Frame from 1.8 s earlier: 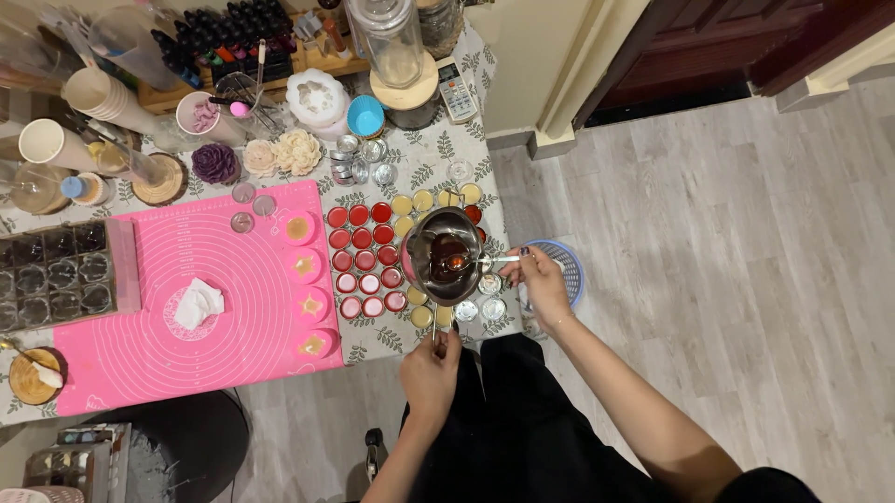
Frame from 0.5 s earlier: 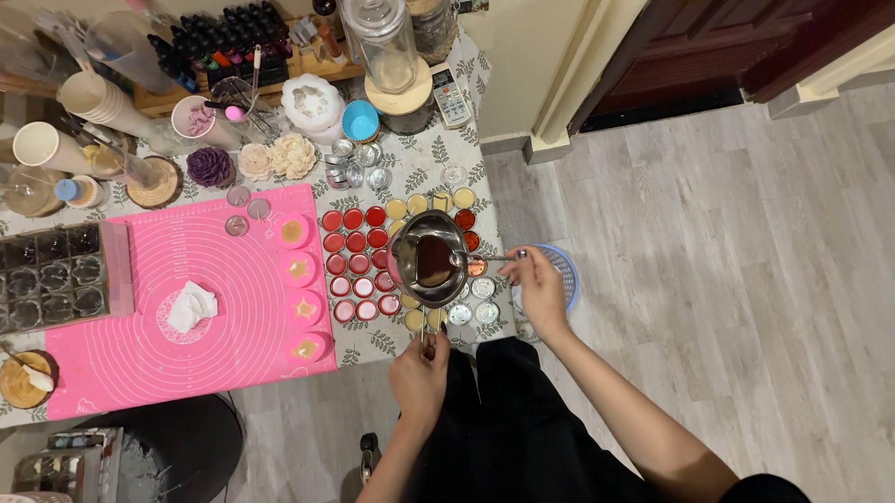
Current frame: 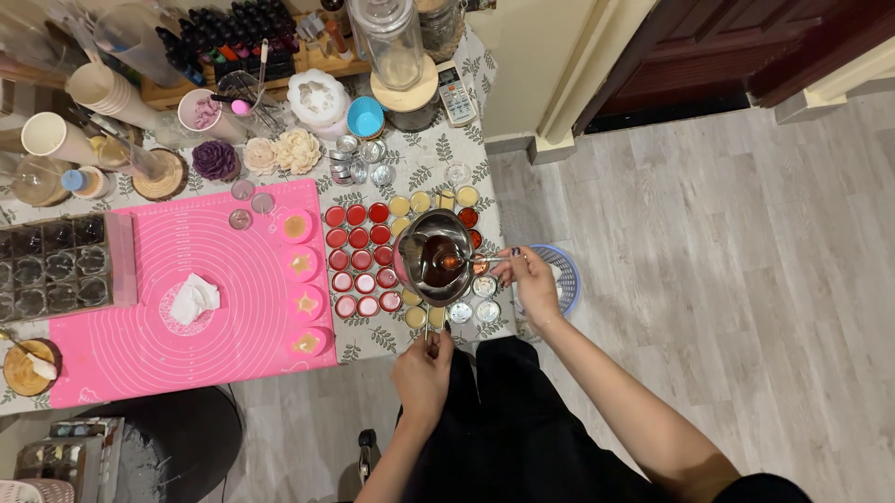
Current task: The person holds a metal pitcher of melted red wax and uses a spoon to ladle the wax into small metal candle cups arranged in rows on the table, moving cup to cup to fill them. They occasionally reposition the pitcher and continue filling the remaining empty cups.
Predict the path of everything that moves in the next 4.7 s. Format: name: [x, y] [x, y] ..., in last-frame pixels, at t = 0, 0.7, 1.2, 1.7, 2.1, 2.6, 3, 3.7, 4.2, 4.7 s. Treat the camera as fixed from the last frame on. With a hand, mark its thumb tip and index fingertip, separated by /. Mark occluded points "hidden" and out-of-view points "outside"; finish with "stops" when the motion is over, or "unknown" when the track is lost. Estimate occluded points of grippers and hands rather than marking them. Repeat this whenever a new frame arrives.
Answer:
small metal spoon: [481, 260] [501, 267] [477, 255] [489, 260] [510, 262] [490, 260] [476, 264] [507, 265] [500, 261] [476, 264]
right hand: [513, 252]/[498, 255] [527, 270]/[516, 266] [504, 252]/[491, 253] [522, 252]/[506, 255] [542, 257]/[528, 262] [519, 263]/[506, 260] [503, 255]/[488, 259] [543, 259]/[527, 263] [530, 260]/[516, 260] [504, 256]/[490, 260]

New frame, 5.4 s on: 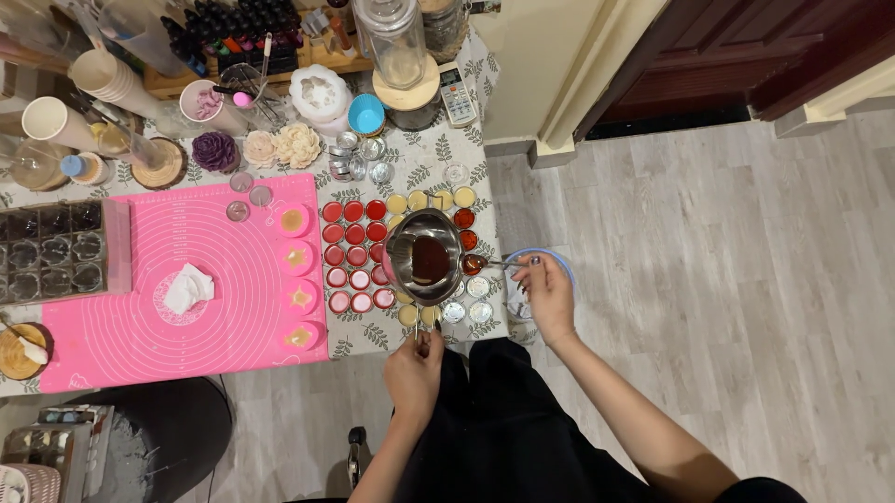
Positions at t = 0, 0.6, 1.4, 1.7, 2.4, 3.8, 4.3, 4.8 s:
steel wax melting pitcher: [425, 258] [428, 258] [428, 259] [423, 256] [420, 257] [427, 248] [414, 245] [412, 245]
small metal spoon: [501, 263] [480, 255] [500, 264] [501, 265] [500, 264] [465, 248] [492, 243] [498, 241]
right hand: [534, 261]/[519, 264] [510, 254]/[497, 254] [535, 256]/[518, 262] [536, 265]/[520, 268] [534, 263]/[519, 266] [497, 238]/[482, 243] [525, 234]/[510, 240] [531, 233]/[517, 239]

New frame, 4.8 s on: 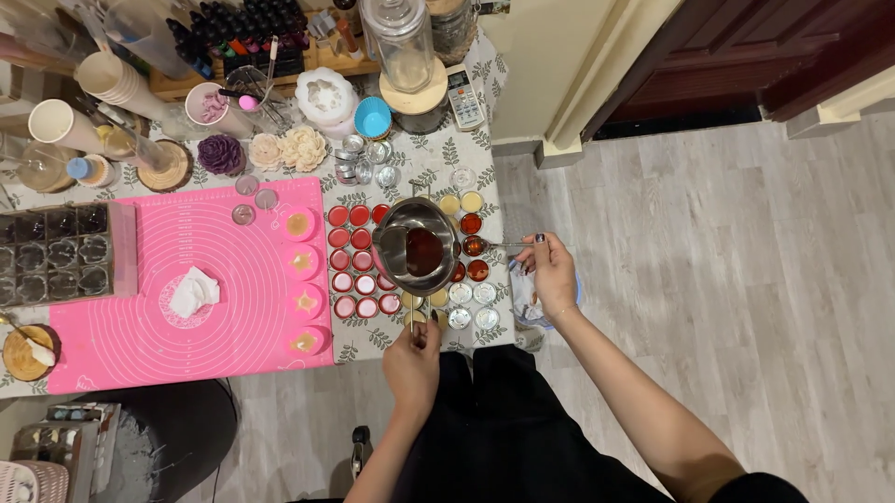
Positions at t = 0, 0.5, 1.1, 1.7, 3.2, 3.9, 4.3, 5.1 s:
steel wax melting pitcher: [417, 249] [414, 250] [411, 250] [407, 257] [405, 266] [404, 259] [390, 258] [391, 258]
small metal spoon: [503, 245] [503, 245] [503, 242] [501, 240] [449, 263] [469, 252] [482, 248] [475, 254]
left hand: [432, 323]/[428, 340] [431, 323]/[428, 337] [429, 323]/[427, 336] [425, 329]/[423, 342] [418, 343]/[416, 355] [421, 335]/[419, 349] [411, 333]/[411, 347] [411, 331]/[412, 346]
right hand: [537, 237]/[522, 243] [536, 240]/[521, 244] [536, 236]/[521, 240] [538, 235]/[522, 238] [477, 258]/[465, 259] [504, 243]/[488, 249] [520, 240]/[504, 245] [496, 254]/[488, 253]

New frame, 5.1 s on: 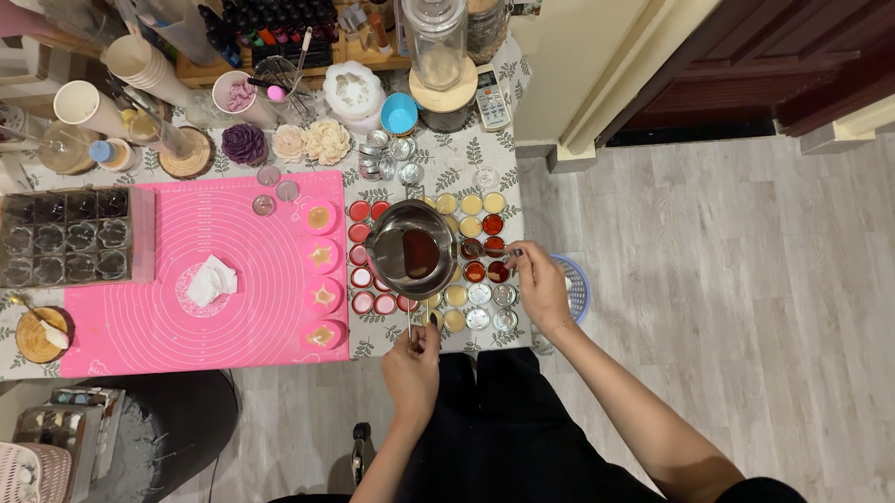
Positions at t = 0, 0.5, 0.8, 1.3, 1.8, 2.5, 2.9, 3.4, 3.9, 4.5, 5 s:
steel wax melting pitcher: [413, 251] [414, 252] [414, 253] [404, 264] [409, 270] [422, 270] [440, 273] [436, 282] [421, 282] [421, 286] [434, 284]
small metal spoon: [496, 250] [505, 244] [499, 247] [441, 285] [428, 311] [454, 265] [478, 264] [481, 273] [512, 282] [502, 280] [470, 282]
left hand: [430, 325]/[430, 340] [432, 326]/[431, 341] [431, 328]/[430, 343] [424, 339]/[426, 355] [426, 345]/[428, 361] [432, 348]/[431, 362] [450, 351]/[446, 363] [446, 358]/[443, 372] [434, 356]/[432, 371] [436, 361]/[433, 375] [443, 361]/[440, 373]
right hand: [518, 251]/[509, 250] [541, 242]/[524, 245] [539, 242]/[521, 246] [479, 290]/[466, 288] [459, 334]/[451, 321] [491, 273]/[477, 267] [506, 256]/[492, 257] [516, 260]/[500, 263] [547, 273]/[532, 274] [537, 280]/[522, 278] [499, 273]/[484, 275]

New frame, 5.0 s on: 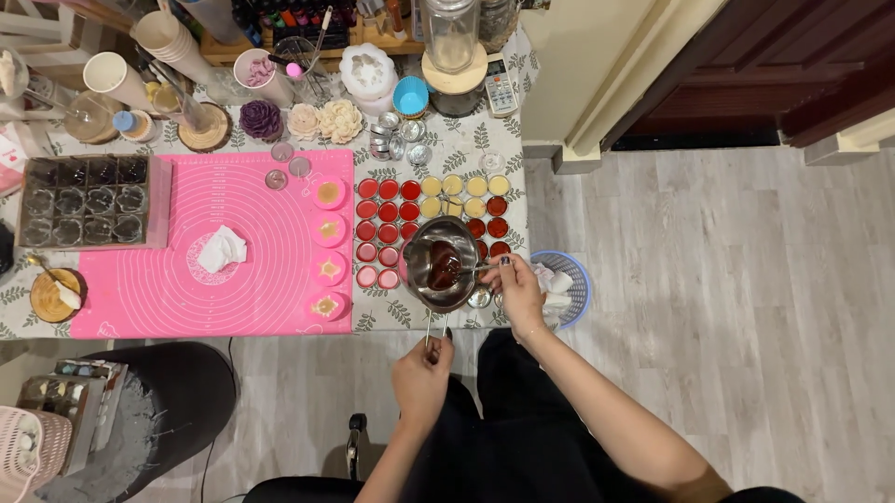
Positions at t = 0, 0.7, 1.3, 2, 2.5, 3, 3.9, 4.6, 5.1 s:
small metal spoon: [475, 268] [511, 273] [485, 271] [501, 267] [502, 275] [478, 266] [515, 271] [481, 263] [483, 271]
right hand: [504, 260]/[489, 262] [546, 267]/[530, 268] [513, 273]/[500, 269] [535, 261]/[520, 261] [526, 278]/[515, 272] [506, 263]/[492, 262] [546, 272]/[531, 272] [509, 260]/[495, 260] [518, 264]/[502, 266]

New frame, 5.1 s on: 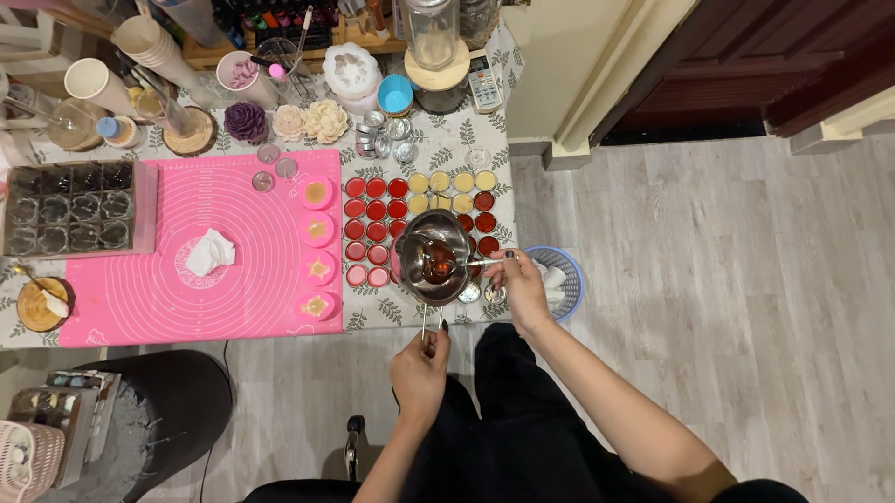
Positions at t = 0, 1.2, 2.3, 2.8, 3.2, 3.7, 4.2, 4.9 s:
small metal spoon: [473, 263] [477, 258] [503, 261] [483, 258] [467, 263] [489, 262] [495, 267] [485, 256]
right hand: [507, 255]/[492, 257] [507, 254]/[494, 254] [536, 263]/[522, 261] [514, 257]/[499, 255] [493, 256]/[479, 259] [523, 257]/[508, 258] [520, 270]/[508, 268] [518, 251]/[501, 252]

